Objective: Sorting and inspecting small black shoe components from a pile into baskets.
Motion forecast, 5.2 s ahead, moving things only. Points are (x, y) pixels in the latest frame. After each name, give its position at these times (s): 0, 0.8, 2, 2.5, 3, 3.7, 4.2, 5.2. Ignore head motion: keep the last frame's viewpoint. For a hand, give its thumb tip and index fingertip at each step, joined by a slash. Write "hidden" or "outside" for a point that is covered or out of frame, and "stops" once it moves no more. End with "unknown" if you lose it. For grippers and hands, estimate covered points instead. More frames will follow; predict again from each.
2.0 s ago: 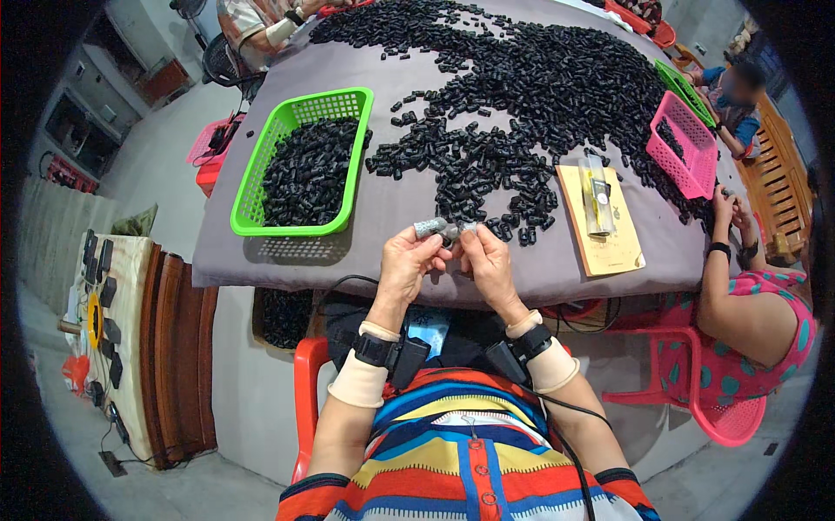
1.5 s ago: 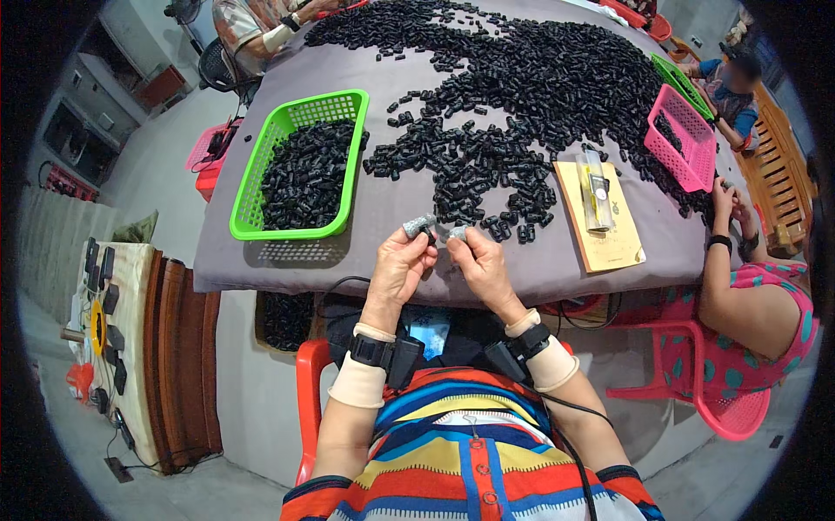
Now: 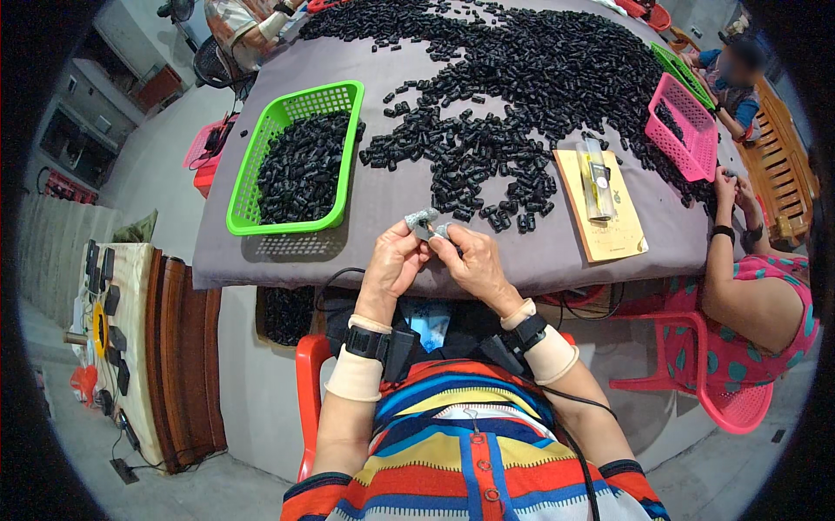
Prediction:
small metal trimming knife: (431, 231) (433, 231) (431, 233) (432, 230) (450, 214) (449, 217) (444, 217) (437, 223)
small black shoe component: hidden hidden hidden hidden hidden (433, 200) (426, 219) (422, 223)
left hand: (422, 230)/(429, 213) (424, 227)/(432, 214) (422, 230)/(430, 218) (422, 227)/(430, 218) (316, 158)/(304, 143) (435, 208)/(426, 198) (422, 223)/(425, 208) (418, 230)/(424, 212)
right hand: (438, 239)/(448, 244) (433, 239)/(448, 246) (435, 243)/(450, 250) (436, 239)/(448, 245) (455, 225)/(462, 236) (458, 223)/(465, 237) (453, 226)/(459, 237) (445, 231)/(459, 242)

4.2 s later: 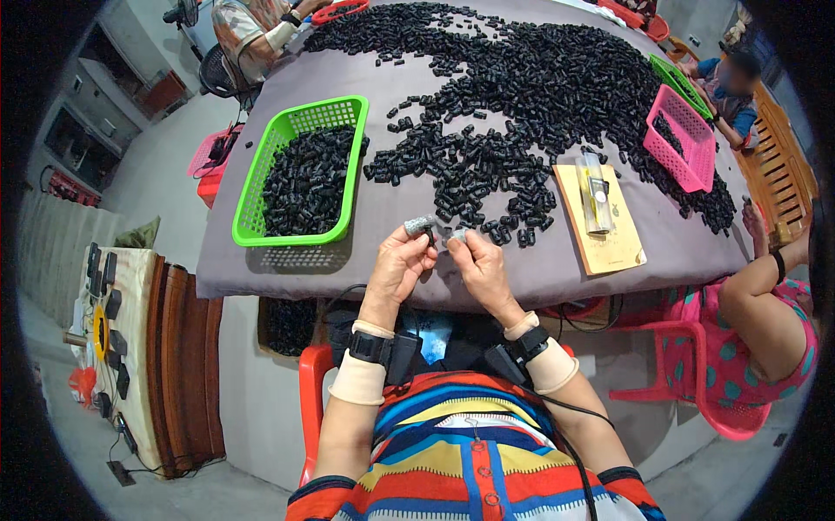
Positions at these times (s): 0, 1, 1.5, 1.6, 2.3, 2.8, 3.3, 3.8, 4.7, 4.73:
small metal trimming knife: (446, 232) (439, 238) (440, 237) (439, 238) stops
right hand: (455, 241)/(461, 251) (448, 245)/(461, 256) (449, 245)/(462, 254) (446, 248)/(459, 256) (442, 253)/(453, 258) stops

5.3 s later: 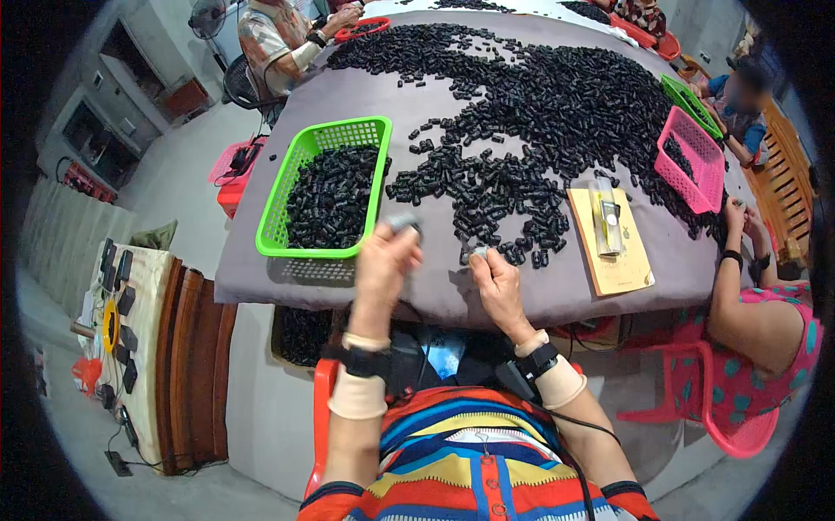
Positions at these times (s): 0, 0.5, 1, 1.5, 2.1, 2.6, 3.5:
small metal trimming knife: (467, 247) (470, 249) (470, 251) (451, 259) stops
left hand: (413, 231)/(414, 219) (455, 246)/(450, 238) (457, 260)/(454, 253) (435, 251)/(440, 238) (437, 257)/(444, 242) stops
right hand: (474, 258)/(477, 269) (479, 252)/(480, 267) (477, 251)/(479, 267) (459, 267)/(467, 273) (453, 272)/(466, 277) stops

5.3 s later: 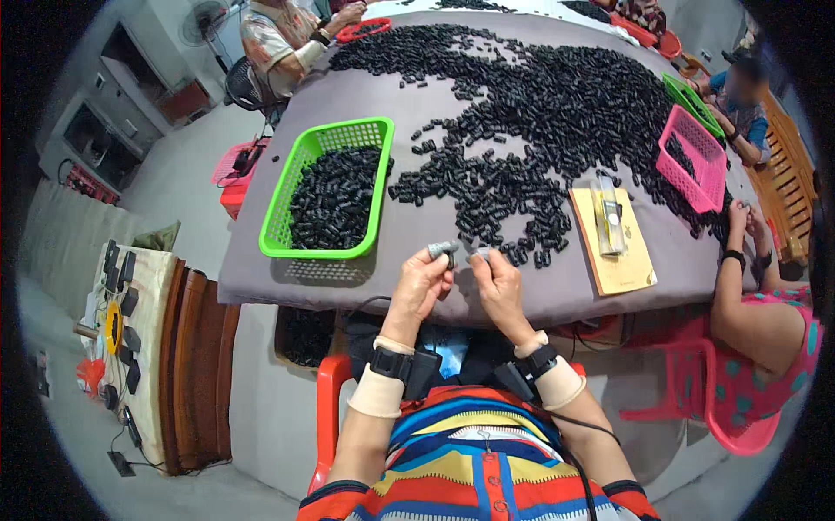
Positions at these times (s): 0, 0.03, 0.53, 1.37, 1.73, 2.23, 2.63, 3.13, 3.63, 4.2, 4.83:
small metal trimming knife: (466, 253) (467, 251) (478, 241) (478, 247) (476, 247) (469, 247) (467, 246) (461, 252) (452, 264) (457, 257) (459, 253)
small black shoe component: hidden hidden hidden (469, 237) (462, 248) (460, 250) (451, 252) (448, 254) stops
left hand: (444, 254)/(450, 245) (444, 253)/(449, 244) (428, 214)/(430, 201) (471, 242)/(463, 238) (465, 248)/(460, 251) (458, 247)/(459, 245) (442, 242)/(448, 240) (441, 248)/(449, 240) (441, 254)/(447, 242) stops
right hand: (473, 259)/(478, 269) (476, 257)/(481, 268) (480, 253)/(485, 266) (482, 252)/(484, 266) (482, 252)/(484, 266) (476, 254)/(478, 267) (475, 254)/(478, 266) (469, 260)/(476, 269) (458, 272)/(469, 276) (464, 265)/(474, 272) (467, 261)/(477, 271)

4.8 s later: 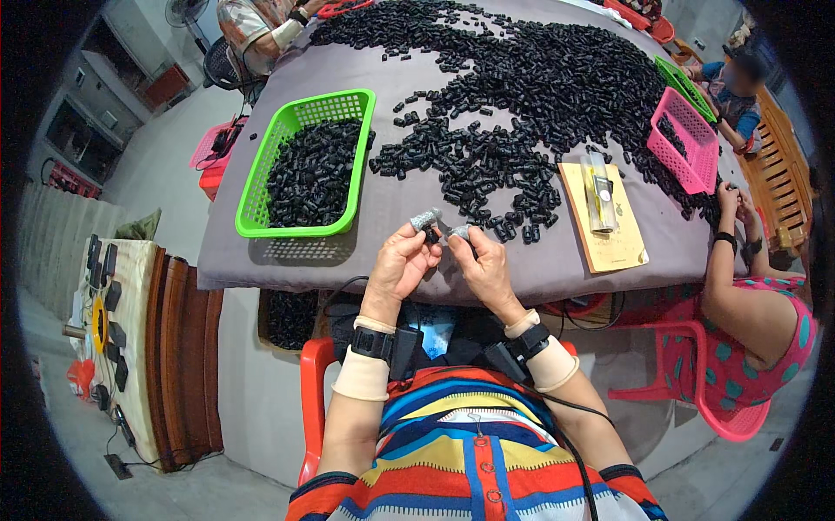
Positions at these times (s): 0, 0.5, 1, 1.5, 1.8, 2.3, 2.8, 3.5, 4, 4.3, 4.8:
small metal trimming knife: (445, 229) (446, 230) (436, 241) (437, 240) (437, 239) (437, 238) (437, 239) (437, 241) (438, 240) (444, 234) (461, 219)
left hand: (421, 232)/(431, 216) (424, 231)/(430, 216) (425, 234)/(432, 219) (426, 236)/(433, 221) (426, 236)/(433, 222) (428, 234)/(434, 223) (429, 234)/(435, 222) (427, 238)/(434, 223) (428, 236)/(435, 223) (428, 235)/(434, 225) (367, 164)/(363, 149)
right hand: (453, 238)/(464, 248) (454, 238)/(464, 248) (444, 250)/(456, 254) (445, 247)/(453, 251) (443, 248)/(454, 253) (440, 248)/(453, 252) (438, 247)/(452, 253) (439, 249)/(454, 256) (440, 248)/(456, 253) (450, 242)/(461, 251) (466, 231)/(471, 243)

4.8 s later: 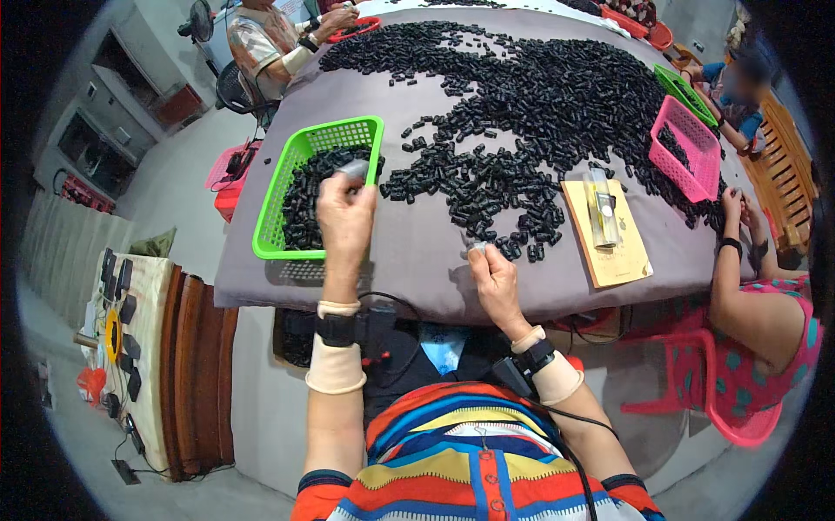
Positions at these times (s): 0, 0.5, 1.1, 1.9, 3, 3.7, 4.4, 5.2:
small metal trimming knife: (468, 241) (472, 246) (469, 249) (464, 242) (445, 261) stops
small black shoe component: hidden (462, 221) (458, 255) (449, 252) hidden (439, 251) stops
left hand: (379, 190)/(375, 176) (457, 226)/(461, 215) (458, 258)/(459, 254) (444, 251)/(448, 241) unknown
right hand: (474, 253)/(479, 264) (478, 251)/(480, 269) (476, 248)/(478, 265) (469, 253)/(474, 265) (453, 269)/(462, 274) stops

